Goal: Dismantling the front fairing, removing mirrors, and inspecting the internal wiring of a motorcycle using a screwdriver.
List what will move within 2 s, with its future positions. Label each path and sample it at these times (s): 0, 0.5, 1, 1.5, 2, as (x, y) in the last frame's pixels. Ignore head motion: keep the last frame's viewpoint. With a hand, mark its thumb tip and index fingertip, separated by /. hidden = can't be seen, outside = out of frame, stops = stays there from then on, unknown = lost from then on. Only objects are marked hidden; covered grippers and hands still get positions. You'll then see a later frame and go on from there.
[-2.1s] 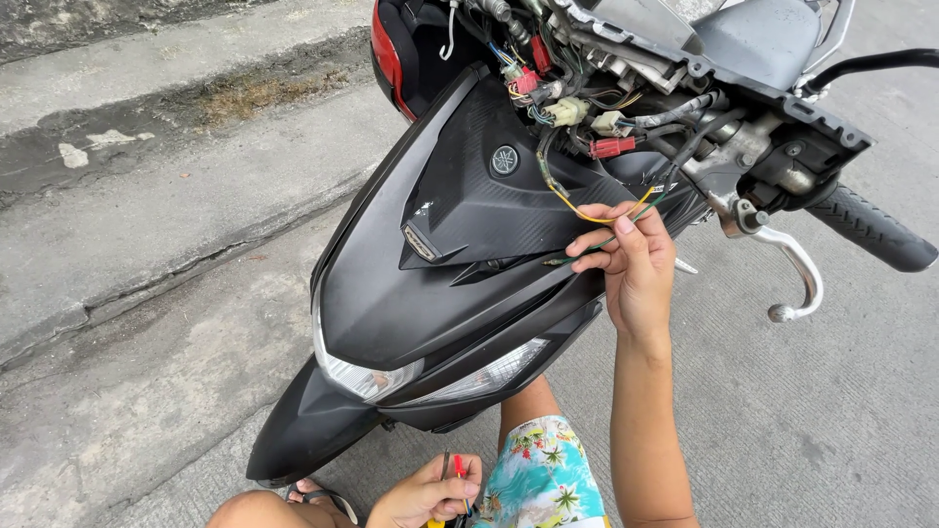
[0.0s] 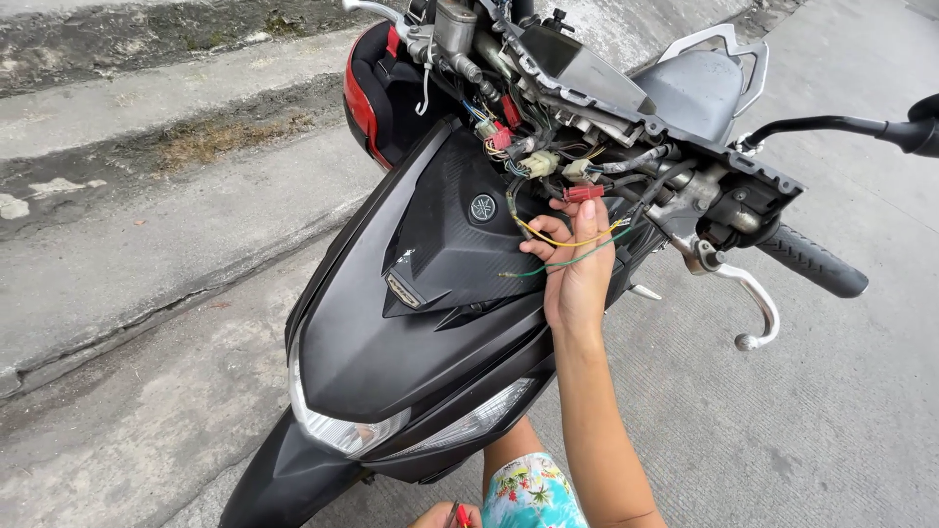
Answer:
right hand: (589, 207)/(574, 189) (587, 198)/(579, 175) (573, 204)/(567, 165) (563, 207)/(567, 166) (560, 209)/(563, 165)

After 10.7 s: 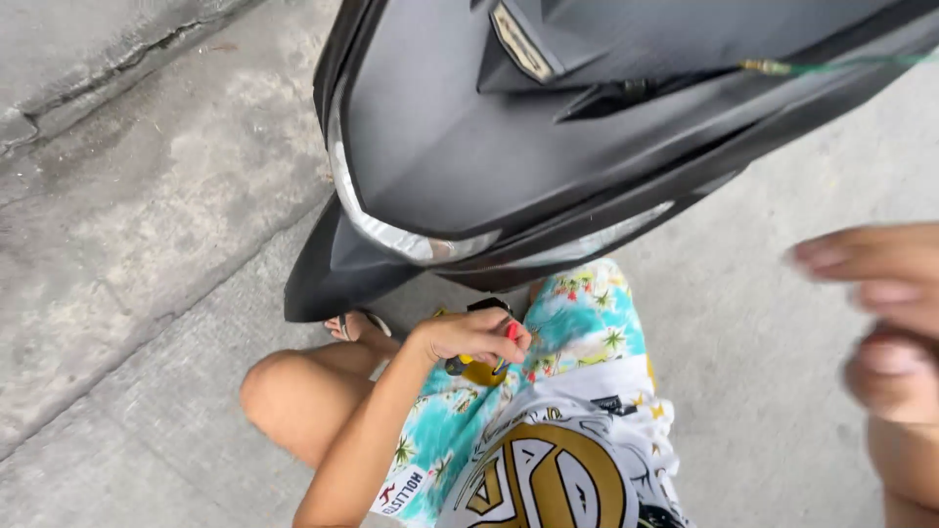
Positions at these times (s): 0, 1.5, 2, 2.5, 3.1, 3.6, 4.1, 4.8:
yellow and black screwdriver: (459, 362) (456, 404) (465, 408) hidden hidden hidden hidden (458, 360)
black handlebar switch unit with wires: (490, 311) (545, 355) (610, 351) (558, 362) (541, 347) (535, 343) (523, 336) (578, 283)
left hand: (525, 357)/(502, 354) (405, 387)/(397, 387) (485, 339)/(499, 337) (534, 362)/(533, 353) (535, 350)/(537, 335) (527, 342)/(527, 332) (517, 332)/(519, 322) (513, 299)/(514, 308)

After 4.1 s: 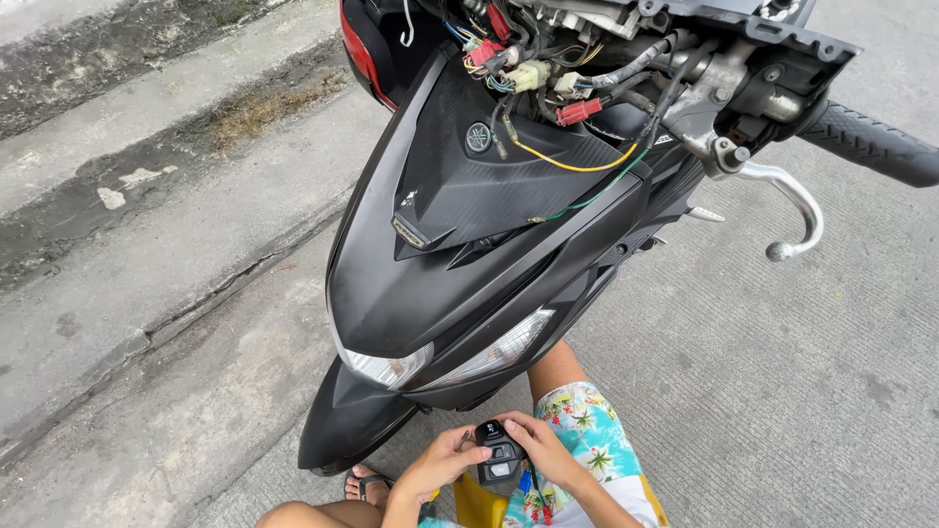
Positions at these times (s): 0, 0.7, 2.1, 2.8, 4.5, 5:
yellow and black screwdriver: hidden (442, 485) hidden (595, 436) hidden (775, 154)
black handlebar switch unit with wires: (497, 452) (553, 400) (552, 298) hidden hidden hidden
left hand: (490, 447)/(496, 440) (489, 419)/(496, 430) (477, 432)/(475, 466) (584, 298)/(583, 323) (736, 77)/(704, 114) (812, 2)/(804, 66)
right hand: (503, 420)/(486, 423) (570, 389)/(575, 411) (556, 296)/(556, 292) (608, 458)/(552, 420) unknown

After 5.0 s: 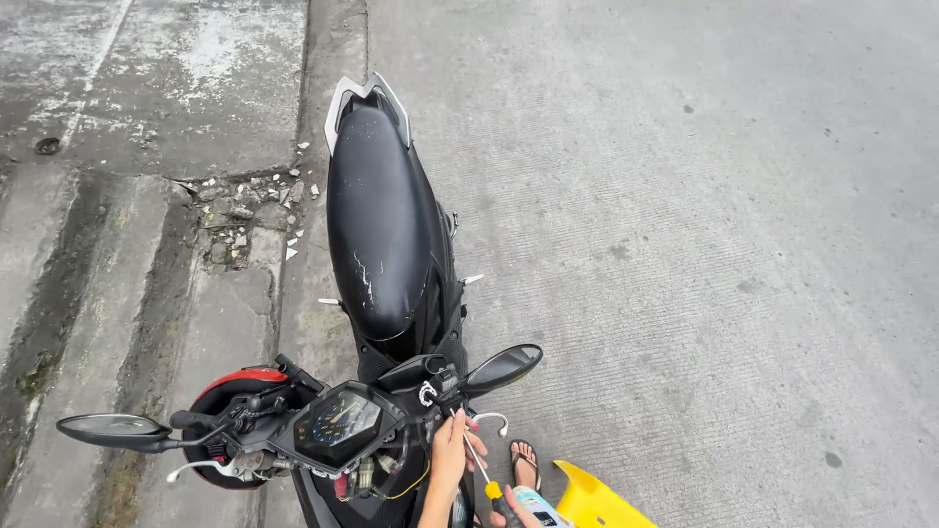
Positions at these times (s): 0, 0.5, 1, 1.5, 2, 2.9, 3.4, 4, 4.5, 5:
yellow and black screwdriver: (493, 491) (490, 488) (486, 499) (488, 497) (495, 498) (506, 501) (503, 509) (499, 506) outside (564, 436)
left hand: (459, 411)/(474, 429) (457, 403)/(472, 422) (456, 405)/(466, 419) (461, 401)/(467, 421) (464, 404)/(470, 422) (457, 433)/(456, 449) (459, 381)/(467, 379) (457, 377)/(458, 376) (424, 401)/(432, 389) (542, 458)/(544, 441)

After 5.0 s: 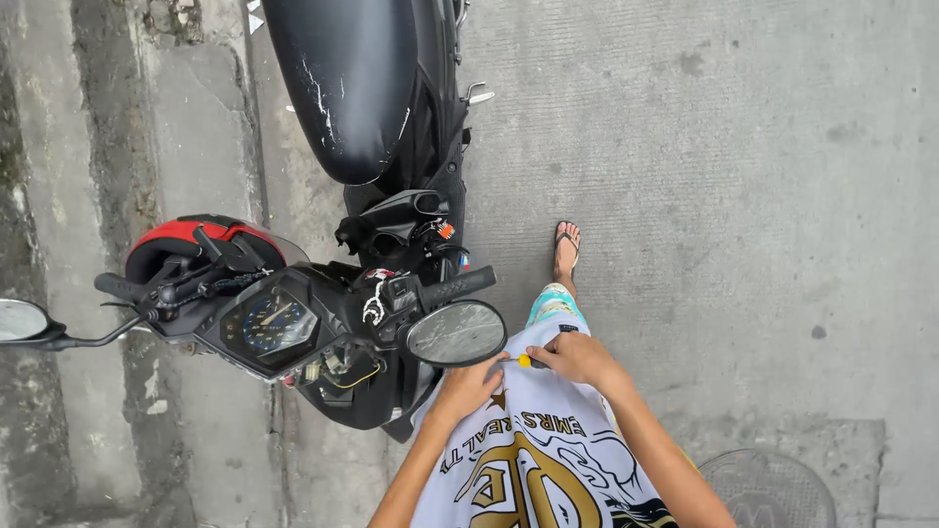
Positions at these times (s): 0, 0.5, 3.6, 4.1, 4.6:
yellow and black screwdriver: (527, 361) (423, 235) hidden hidden (261, 58)
black plastic fairing cover: (390, 224) (390, 224) (478, 217) (484, 204) (484, 212)
left hand: (497, 376)/(506, 356) (524, 276)/(520, 282) (308, 38)/(321, 59) (297, 50)/(304, 83) (389, 104)/(393, 112)
right hand: (526, 352)/(544, 374) (494, 231)/(511, 239) unknown

